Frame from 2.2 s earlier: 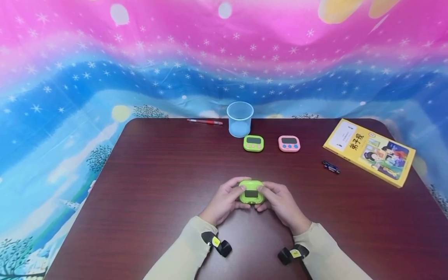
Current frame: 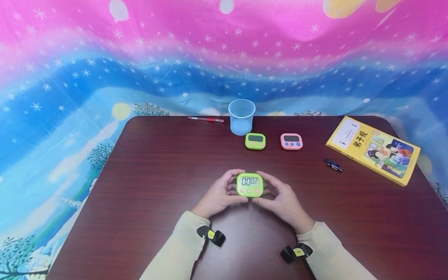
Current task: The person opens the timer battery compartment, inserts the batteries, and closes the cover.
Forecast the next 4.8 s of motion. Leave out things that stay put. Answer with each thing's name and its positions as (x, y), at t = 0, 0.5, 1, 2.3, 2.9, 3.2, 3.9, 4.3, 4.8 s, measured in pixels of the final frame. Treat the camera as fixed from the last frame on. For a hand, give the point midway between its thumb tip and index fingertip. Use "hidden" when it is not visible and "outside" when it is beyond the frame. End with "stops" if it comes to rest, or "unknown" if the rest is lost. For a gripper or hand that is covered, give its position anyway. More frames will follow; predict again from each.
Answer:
green digital timer: (250, 185) (246, 180) (237, 170) (223, 145) (221, 142) stops
left hand: (249, 186) (243, 182) (234, 171) (219, 148) (217, 145) (216, 146) (223, 151) (239, 148) (252, 145)
right hand: (257, 186) (253, 182) (244, 171) (231, 148) (231, 146) (232, 147) (244, 149) (247, 147) (261, 140)

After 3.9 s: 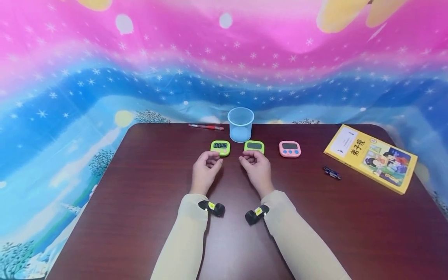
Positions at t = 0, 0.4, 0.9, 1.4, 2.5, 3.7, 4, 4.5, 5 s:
green digital timer: (255, 147) (255, 147) (254, 148) (254, 148) (254, 166) (258, 189) (258, 190) (257, 193) (259, 194)
left hand: (222, 157) (238, 155) (250, 151) (251, 148) (251, 167) (255, 190) (256, 192) (259, 198) (261, 198)
right hand: (243, 155) (245, 153) (259, 146) (262, 147) (261, 167) (264, 191) (266, 190) (260, 195) (259, 197)

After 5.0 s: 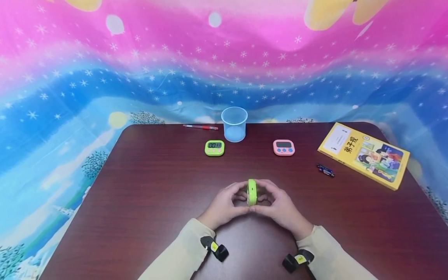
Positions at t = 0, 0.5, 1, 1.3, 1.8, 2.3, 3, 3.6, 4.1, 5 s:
green digital timer: (252, 192) (253, 192) (251, 193) (250, 192) (250, 192) (250, 188) (252, 181) (254, 179) (255, 183) (253, 188)
green battery cover: hidden hidden hidden hidden hidden (249, 196) (253, 188) (259, 186) stops
left hand: (254, 197) (253, 194) (255, 193) (254, 193) (252, 190) (247, 189) (248, 184) (252, 185) (249, 188) (252, 190)
right hand: (252, 195) (254, 196) (252, 197) (252, 197) (252, 198) (258, 192) (264, 184) stops

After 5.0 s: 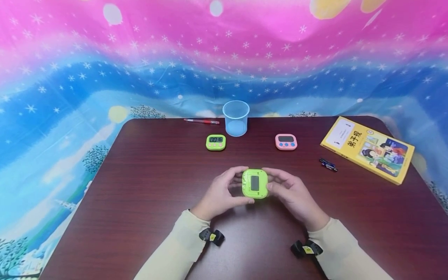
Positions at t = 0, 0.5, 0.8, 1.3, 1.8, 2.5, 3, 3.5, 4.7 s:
green digital timer: (255, 184) (251, 175) (253, 175) (260, 182) (258, 186) (259, 190) (256, 195) stops
green battery cover: (263, 184) (259, 172) (261, 171) (263, 174) (259, 177) (260, 181) (256, 185) stops
right hand: (266, 179) (263, 178) (266, 177) (270, 177) (268, 177) (262, 183) (258, 188) (259, 187) (264, 188)

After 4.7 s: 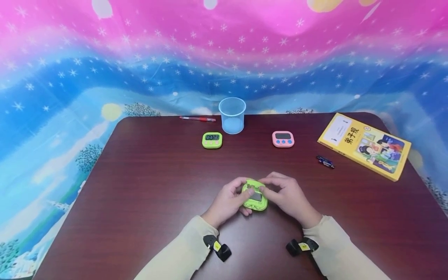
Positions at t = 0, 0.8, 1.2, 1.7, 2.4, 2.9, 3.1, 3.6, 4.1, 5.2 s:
green battery cover: (255, 184) (275, 170) (283, 172) (284, 177) stops
dark blue battery: (325, 163) (325, 163) (325, 163) (325, 163) hidden hidden hidden (323, 163) (322, 168) (289, 171)
right hand: (261, 187) (280, 174) (288, 175) (291, 177) (298, 167) (315, 164) (321, 164) (324, 163) (321, 168) (294, 173)

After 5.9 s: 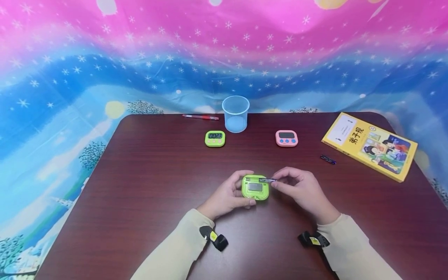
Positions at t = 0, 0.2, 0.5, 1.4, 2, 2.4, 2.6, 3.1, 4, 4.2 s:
green battery cover: (287, 176) (287, 176) (287, 176) (287, 176) (287, 176) (287, 176) (287, 176) (287, 178) (270, 175) (267, 178)
dark blue battery: (267, 180) (263, 183) (258, 183) (259, 185) (258, 181) stops
right hand: (275, 183) (271, 185) (268, 186) (270, 186) (272, 181) (285, 173) (291, 172) (294, 179) (279, 177) (276, 180)

